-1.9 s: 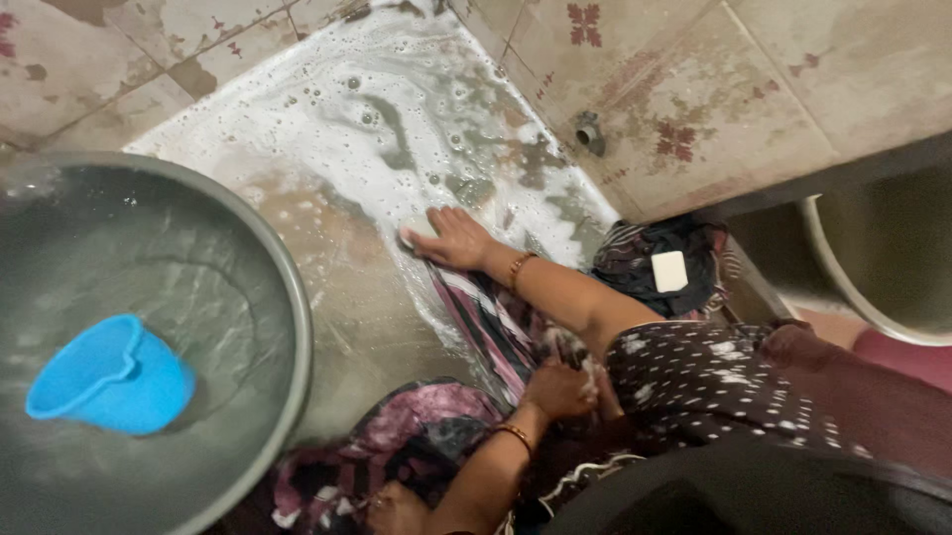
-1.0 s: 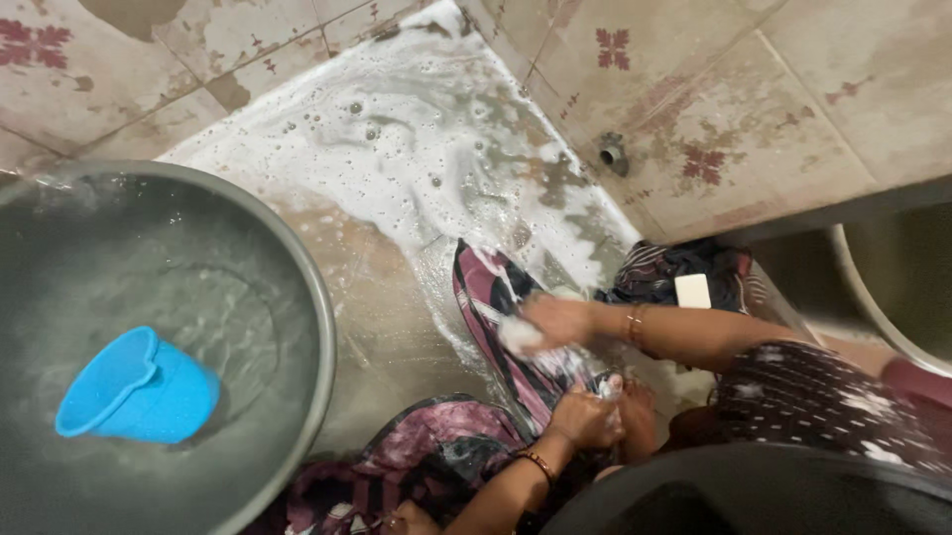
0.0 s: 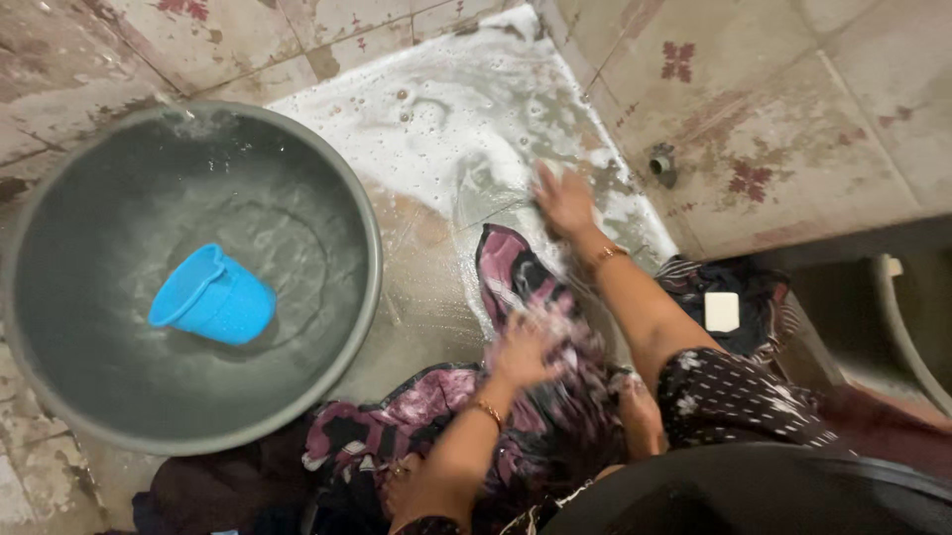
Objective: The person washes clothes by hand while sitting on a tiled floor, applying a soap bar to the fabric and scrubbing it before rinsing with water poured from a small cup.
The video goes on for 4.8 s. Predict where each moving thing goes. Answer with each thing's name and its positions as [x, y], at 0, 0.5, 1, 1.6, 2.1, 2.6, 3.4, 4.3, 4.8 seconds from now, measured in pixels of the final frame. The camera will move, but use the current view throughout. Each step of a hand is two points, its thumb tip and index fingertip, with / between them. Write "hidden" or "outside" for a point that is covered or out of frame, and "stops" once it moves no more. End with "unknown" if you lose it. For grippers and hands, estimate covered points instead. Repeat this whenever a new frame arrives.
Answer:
purple and black striped garment: [513, 379] [501, 386] [473, 293] [438, 304] [476, 204] [450, 209] [480, 217] [482, 219] [461, 221]
white oval scrub brush: [550, 205] [550, 195] [560, 183] [629, 253] stops
left hand: [564, 369]/[565, 328] [516, 387]/[495, 343] [441, 209]/[424, 179] [411, 399]/[423, 366] [469, 181]/[459, 153] [443, 364]/[445, 323] [536, 422]/[526, 366] [337, 239]/[361, 238] [418, 395]/[414, 358]
right hand: [539, 188]/[547, 160] [492, 317]/[489, 281] [556, 209]/[557, 167] [449, 411]/[436, 369] [505, 164]/[509, 134] [502, 212]/[509, 171] [509, 329]/[501, 295] [490, 387]/[470, 339] [486, 223]/[514, 188]

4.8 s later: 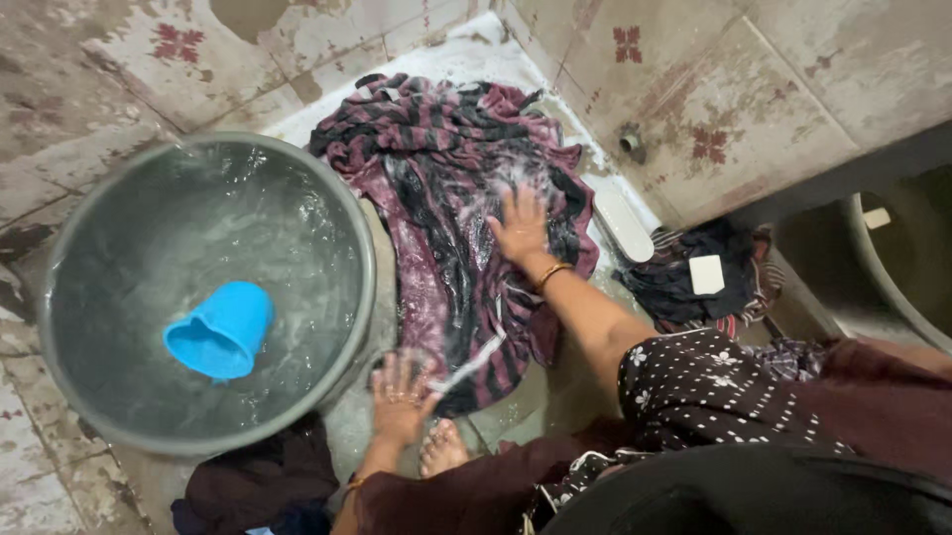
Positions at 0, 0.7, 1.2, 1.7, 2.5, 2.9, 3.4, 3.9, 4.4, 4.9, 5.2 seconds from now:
purple and black striped garment: [454, 223] [461, 206] [456, 223] [450, 227] [459, 230] [451, 218] [442, 240] [449, 245] [448, 256] [469, 260] [465, 262]
left hand: [437, 397]/[428, 362] [454, 403]/[465, 370] [464, 396]/[471, 367] [482, 381]/[462, 344] [498, 398]/[484, 375] [476, 352]/[463, 361] [490, 427]/[476, 420] [470, 452]/[473, 436] [474, 460]/[462, 415] [454, 315]/[464, 300] [526, 346]/[515, 316]
right hand: [478, 222]/[500, 184] [401, 376]/[373, 343] [447, 374]/[438, 336] [456, 357]/[452, 310] [496, 404]/[480, 365] [471, 380]/[478, 346] [476, 237]/[497, 200] [486, 214]/[509, 176] [468, 282]/[476, 238] [527, 298]/[542, 274] [526, 301]/[532, 287]

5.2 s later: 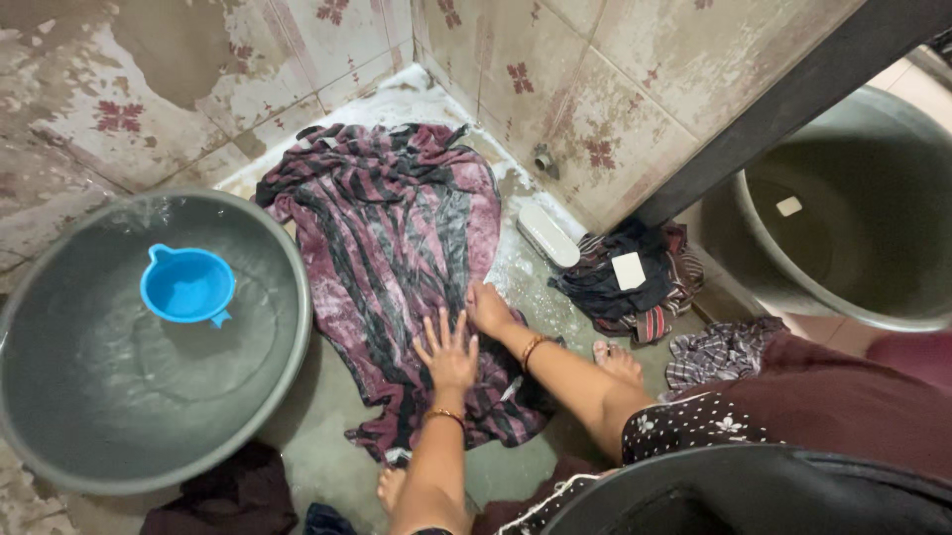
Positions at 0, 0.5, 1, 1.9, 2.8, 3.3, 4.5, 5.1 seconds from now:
purple and black striped garment: [409, 267] [405, 266] [401, 276] [401, 280] [420, 268] [413, 282] [416, 254] [407, 228]
left hand: [475, 336]/[461, 310] [544, 384]/[547, 370] [576, 399]/[579, 357] [580, 401]/[592, 385] [586, 389]/[582, 375] [341, 282]/[332, 280] [476, 309]/[452, 274] [463, 320]/[449, 279]
right hand: [472, 296]/[476, 284] [492, 329]/[475, 301] [469, 316]/[455, 278] [400, 252]/[404, 209] [463, 379]/[424, 343] [422, 295]/[411, 262] [457, 255]/[461, 224] [479, 310]/[456, 261]

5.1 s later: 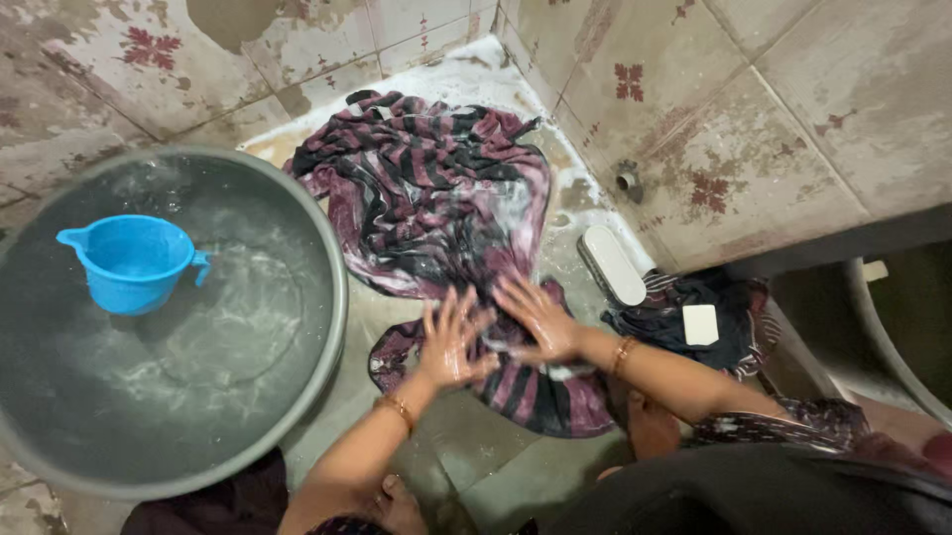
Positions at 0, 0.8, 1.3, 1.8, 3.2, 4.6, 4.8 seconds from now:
purple and black striped garment: [454, 245] [447, 245] [459, 302] [443, 299] [480, 290] stops
left hand: [496, 362]/[490, 311] [506, 339]/[489, 326] [572, 440]/[552, 440] [592, 472]/[568, 465] [472, 347]/[470, 305] [499, 318]/[491, 313] [497, 303]/[485, 312]
right hand: [517, 354]/[502, 296] [507, 366]/[499, 336] [512, 312]/[514, 266] [459, 313]/[455, 266] [527, 370]/[502, 335] [498, 354]/[503, 314] [489, 354]/[495, 313]

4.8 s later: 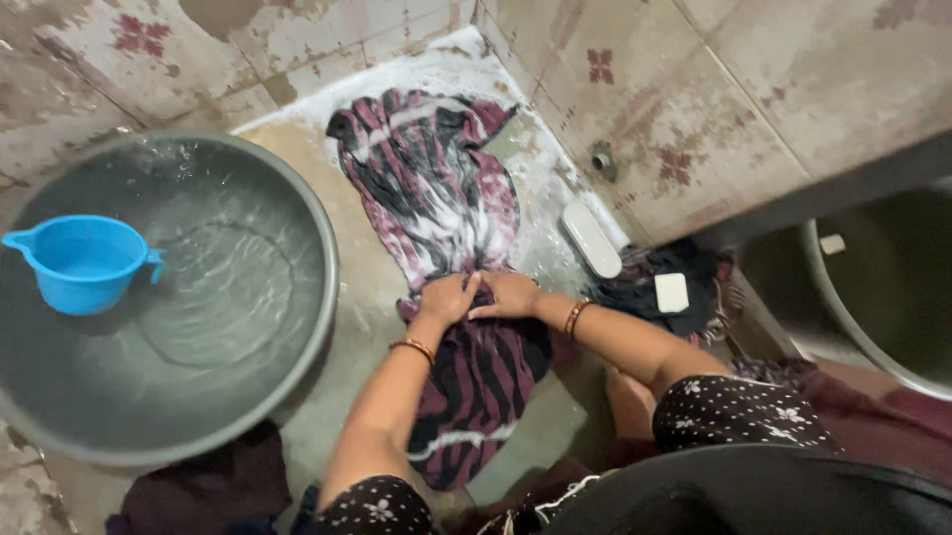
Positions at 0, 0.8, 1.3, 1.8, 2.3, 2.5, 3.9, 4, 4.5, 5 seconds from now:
purple and black striped garment: [458, 267] [435, 295] [453, 281] [467, 289] [455, 291] [459, 287] [451, 301] [452, 293] [473, 313] [483, 327]
left hand: [480, 279]/[468, 290] [282, 222]/[307, 220] [542, 386]/[522, 378] [561, 410]/[545, 399] [562, 414]/[548, 404] [566, 415]/[551, 406] [545, 413]/[547, 368] [551, 410]/[554, 362] [468, 235]/[452, 214] [465, 231]/[458, 217]
right hand: [473, 325]/[478, 288] [431, 305]/[429, 276] [488, 339]/[474, 298] [479, 363]/[459, 321] [454, 381]/[424, 335] [416, 338]/[395, 298] [469, 272]/[462, 220] [451, 208]/[461, 168] [465, 216]/[471, 193] [467, 244]/[462, 223]

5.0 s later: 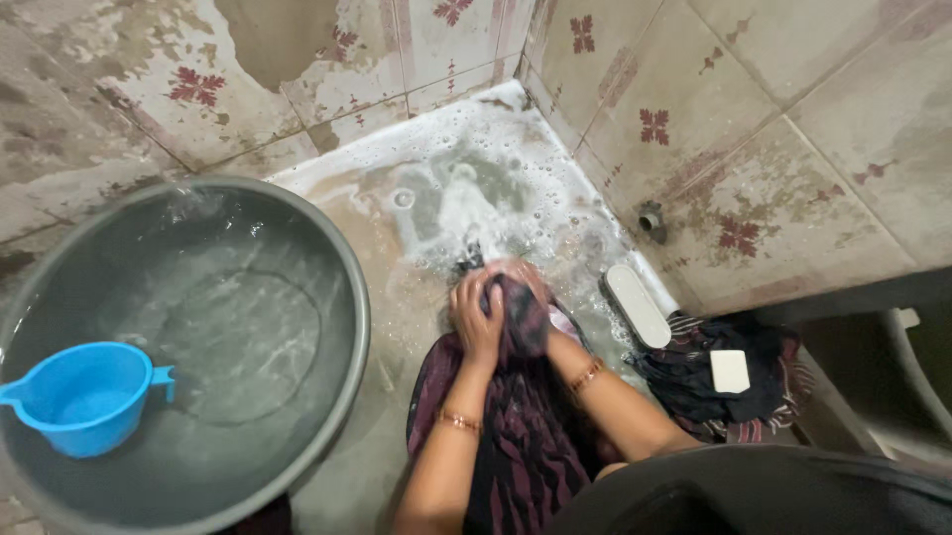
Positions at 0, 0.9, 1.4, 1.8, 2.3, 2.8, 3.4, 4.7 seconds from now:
purple and black striped garment: [513, 394] [499, 374] [492, 406] [520, 460] [522, 456] [529, 500] [491, 421] [514, 413]
left hand: [496, 294]/[489, 279] [464, 297]/[457, 277] [417, 283]/[384, 269] [538, 451]/[519, 394] [490, 335]/[487, 335] [486, 394]/[478, 359] [372, 304]/[379, 301] [485, 273]/[473, 259]
right hand: [496, 305]/[491, 284] [476, 272]/[480, 266] [505, 273]/[510, 252] [508, 405]/[510, 389] [499, 328]/[500, 330] [508, 369]/[503, 358] [479, 385]/[489, 343] [486, 275]/[492, 252]

